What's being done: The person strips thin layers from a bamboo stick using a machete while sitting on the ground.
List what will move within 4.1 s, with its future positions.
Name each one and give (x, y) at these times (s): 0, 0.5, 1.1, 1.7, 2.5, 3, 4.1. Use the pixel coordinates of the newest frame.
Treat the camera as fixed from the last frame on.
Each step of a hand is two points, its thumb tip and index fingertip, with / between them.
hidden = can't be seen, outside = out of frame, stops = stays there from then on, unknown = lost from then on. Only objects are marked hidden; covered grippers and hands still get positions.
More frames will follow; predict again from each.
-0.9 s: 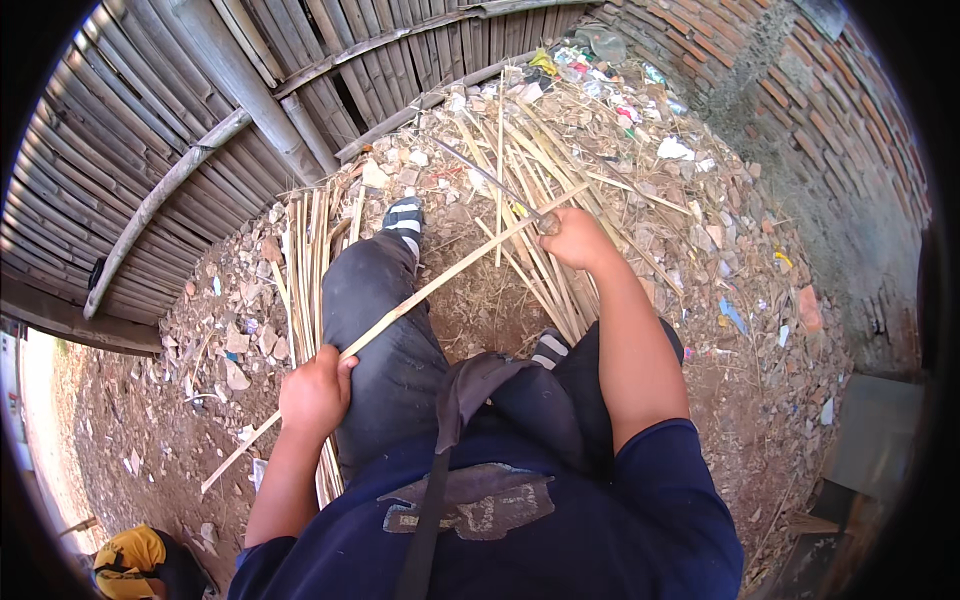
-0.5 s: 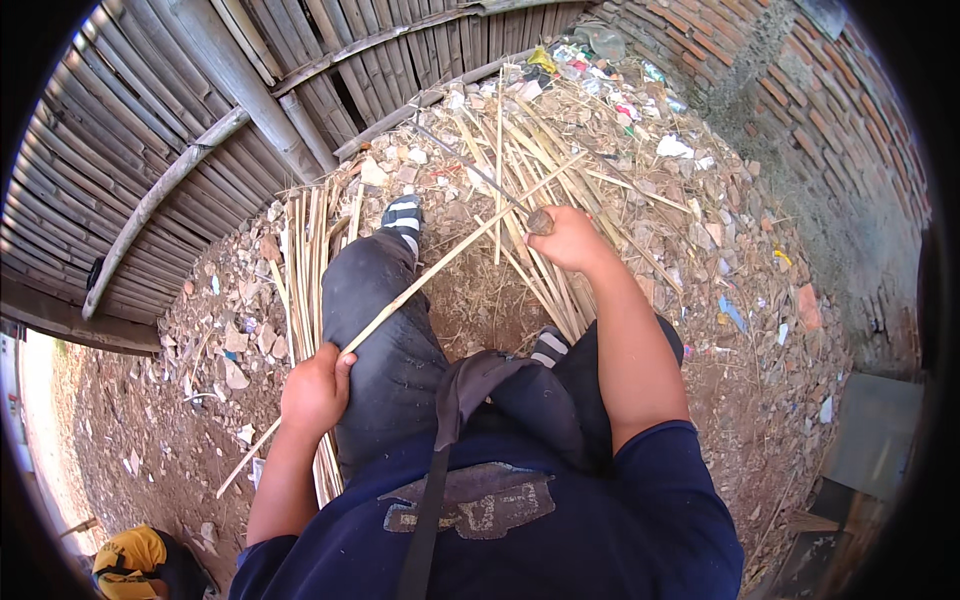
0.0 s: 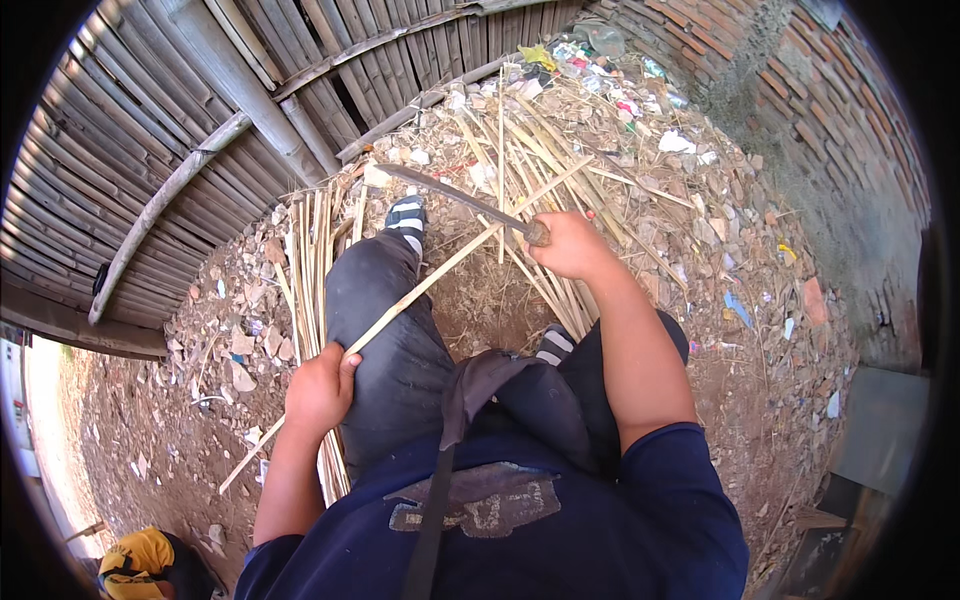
machete with wooden handle: (463, 198) (459, 218) (526, 166) (434, 222) (444, 211) (501, 170) (658, 174)
long thin bamboo strip: (405, 301) (412, 298) (405, 296) (406, 292) (412, 283) (399, 297) hidden
left hand: (356, 355)/(337, 365) (356, 353)/(339, 367) (356, 350)/(341, 364) (352, 350)/(338, 369) (348, 350)/(336, 369) (349, 349)/(338, 368) (305, 386)/(292, 383)
right hand: (535, 249)/(542, 238) (536, 258)/(538, 238) (546, 228)/(550, 221) (519, 252)/(522, 242) (530, 238)/(528, 221) (562, 223)/(568, 215) (630, 166)/(637, 181)

